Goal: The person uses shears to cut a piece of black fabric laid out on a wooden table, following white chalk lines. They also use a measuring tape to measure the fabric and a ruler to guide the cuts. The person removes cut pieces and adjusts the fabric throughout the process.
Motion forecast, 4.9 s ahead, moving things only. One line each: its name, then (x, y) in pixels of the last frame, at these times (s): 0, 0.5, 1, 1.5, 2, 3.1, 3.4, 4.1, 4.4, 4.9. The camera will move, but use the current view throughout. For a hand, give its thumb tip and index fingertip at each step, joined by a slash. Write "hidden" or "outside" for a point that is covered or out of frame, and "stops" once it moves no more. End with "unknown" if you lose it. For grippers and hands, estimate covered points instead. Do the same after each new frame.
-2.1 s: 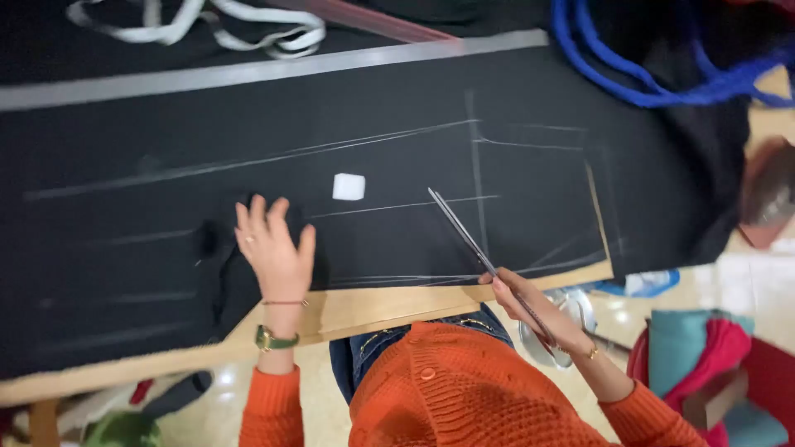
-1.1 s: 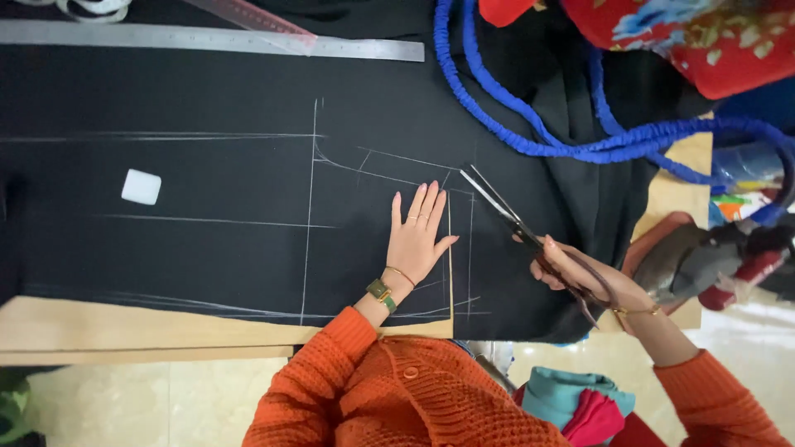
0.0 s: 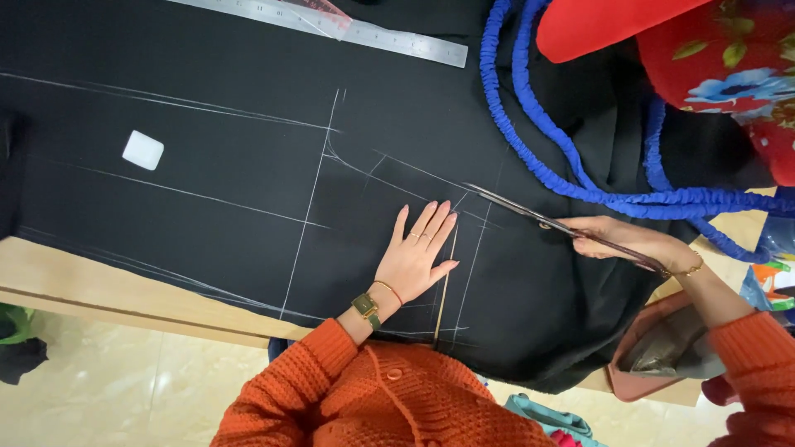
large tailor's shears: (559, 226) (553, 218) (548, 217) (521, 210) (515, 208) (490, 195) (494, 191) (485, 127) (486, 122) (480, 127)
left hand: (459, 262)/(455, 214) (459, 262)/(456, 214) (459, 261)/(456, 214) (458, 259)/(458, 214) (458, 259)/(458, 214) (459, 261)/(458, 215) (459, 259)/(457, 214) (423, 228)/(389, 183) stops
right hand: (570, 246)/(538, 231) (565, 241)/(542, 218) (554, 236)/(536, 228) (519, 229)/(524, 232) (512, 224)/(527, 227) (487, 205)/(513, 216) (494, 207)/(515, 213) (501, 143)/(480, 127) (503, 138)/(486, 134) (493, 146)/(487, 147)

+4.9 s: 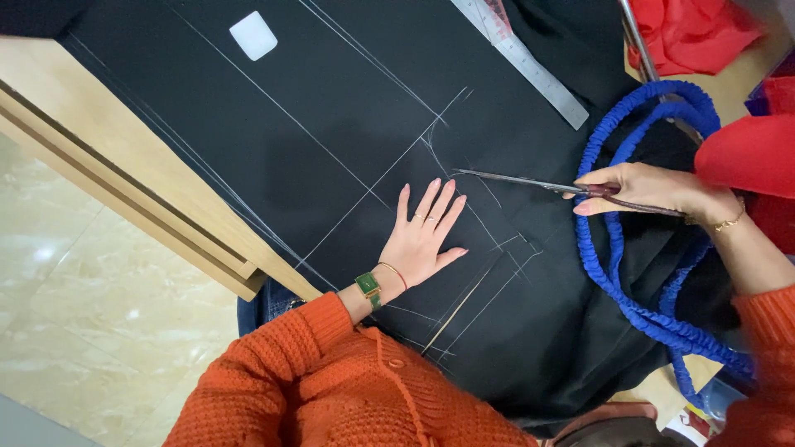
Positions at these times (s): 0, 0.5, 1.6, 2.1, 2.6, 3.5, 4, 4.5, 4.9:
large tailor's shears: (571, 190) (572, 255) (506, 365) (469, 372) (478, 380) (503, 308) (495, 262) (499, 249) (494, 245)
chalk-marked black fabric: (353, 103) (352, 109) (387, 114) (390, 113) (401, 108) (340, 105) (343, 108) stops
left hand: (468, 248)/(464, 196) (467, 237)/(463, 189) (453, 203)/(457, 205) (458, 247)/(473, 210) (463, 205)/(475, 215) (425, 213)/(435, 216) (422, 220)/(431, 219) stops
right hand: (577, 213)/(564, 209) (577, 281)/(553, 269) (515, 396)/(475, 350) (471, 402)/(447, 355) (485, 414)/(455, 355) (508, 319)/(486, 338) (512, 272)/(477, 283) (509, 258)/(491, 277) (500, 258)/(476, 245)

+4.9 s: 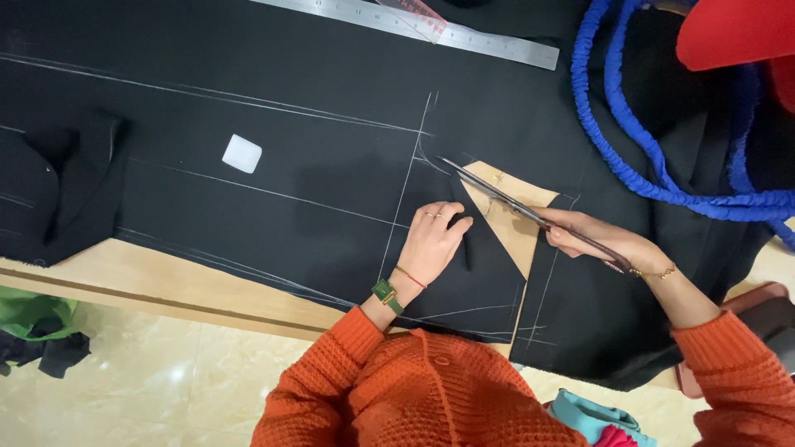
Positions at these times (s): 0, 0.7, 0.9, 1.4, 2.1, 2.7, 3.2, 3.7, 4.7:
large tailor's shears: (534, 216) (530, 217) (525, 213) (523, 219) (496, 230) (484, 238) (480, 236) (476, 235) (448, 238)
left hand: (462, 224)/(468, 220) (457, 230)/(465, 225) (459, 230)/(467, 227) (459, 233)/(465, 231) (453, 230)/(456, 232) (449, 231)/(452, 232) (435, 198)/(433, 161) (439, 197)/(425, 149) (427, 217)/(423, 163)
right hand: (545, 229)/(518, 222) (534, 226)/(519, 214) (531, 224)/(518, 215) (521, 228)/(530, 243) (492, 237)/(498, 261) (476, 239)/(481, 269) (473, 236)/(474, 263) (470, 235)/(475, 263) (441, 241)/(442, 264)

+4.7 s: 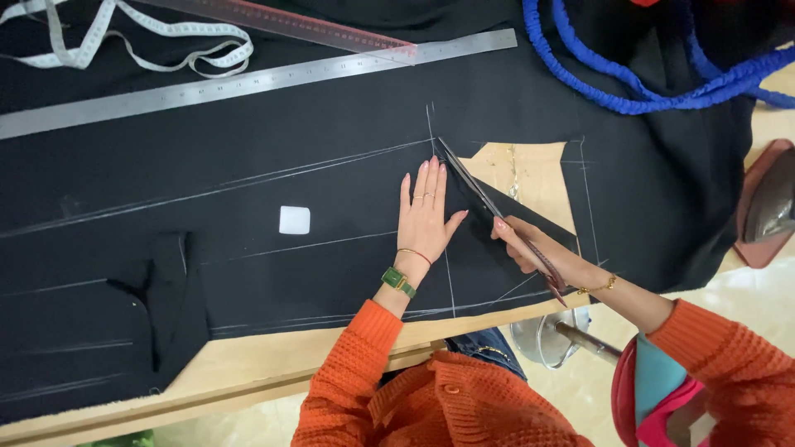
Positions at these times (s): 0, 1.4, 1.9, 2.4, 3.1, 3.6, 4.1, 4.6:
large tailor's shears: (498, 216) (484, 217) (508, 182) (517, 117) (492, 110) (471, 115) (459, 116) (443, 119)
right hand: (495, 221)/(502, 242) (480, 219)/(480, 251) (512, 174)/(512, 210) (525, 126)/(502, 130) (507, 119)/(498, 128) (480, 125)/(479, 131) (469, 125)/(475, 131) (451, 124)/(446, 127)

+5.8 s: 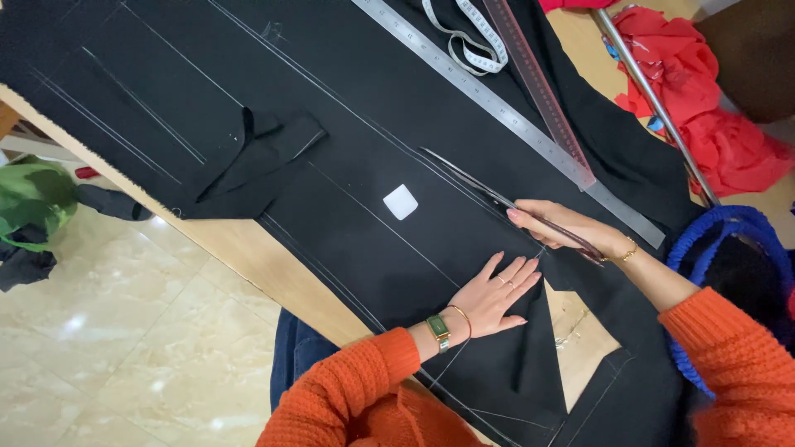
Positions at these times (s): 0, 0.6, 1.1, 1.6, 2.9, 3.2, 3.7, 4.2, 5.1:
large tailor's shears: (512, 205) (485, 186) (455, 167) (438, 152) (387, 118) (368, 99) (359, 94) (352, 87) (293, 41)
left hand: (524, 319)/(539, 274) (525, 322)/(539, 274) (522, 322)/(537, 275) (521, 319)/(534, 273) (382, 236)/(380, 197) (263, 156)/(239, 108) stops
right hand: (509, 210)/(519, 226) (480, 190)/(495, 209) (451, 170)/(464, 189) (432, 159)/(443, 186) (381, 126)/(403, 148) (359, 100)/(381, 128) (349, 91)/(362, 121) (344, 88)/(360, 118) (279, 39)/(310, 79)

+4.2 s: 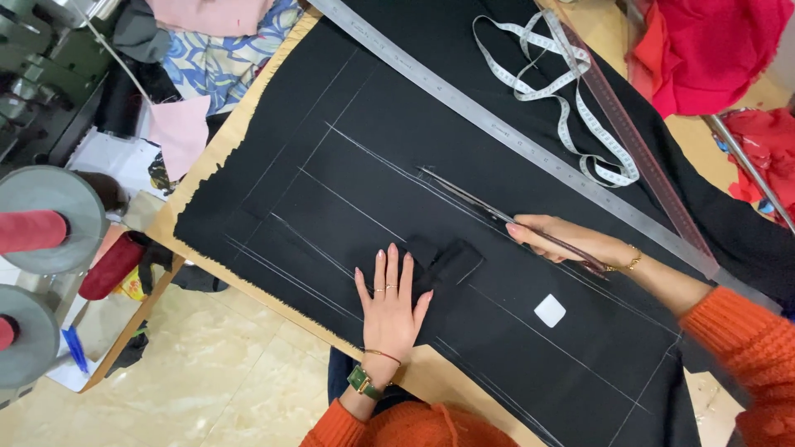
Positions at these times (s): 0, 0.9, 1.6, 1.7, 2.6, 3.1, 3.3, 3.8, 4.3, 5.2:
large tailor's shears: (511, 220) (468, 195) (449, 184) (438, 179) (428, 173) (415, 168) (403, 164) (409, 168) (618, 264) (761, 377)
left hand: (432, 291)/(411, 254) (430, 290)/(409, 252) (430, 290)/(409, 252) (430, 290)/(409, 252) (429, 289)/(407, 252) (429, 288)/(407, 250) (428, 289)/(407, 251) (431, 288)/(409, 251) (431, 292)/(409, 255) (534, 374)/(545, 338)
right hand: (508, 225)/(518, 245) (464, 200)/(479, 223) (444, 188)/(459, 209) (433, 183)/(449, 204) (419, 175)/(442, 198) (408, 169)/(423, 190) (396, 165)/(406, 182) (403, 171)/(421, 192) (600, 292)/(629, 279) (748, 406)/(778, 386)

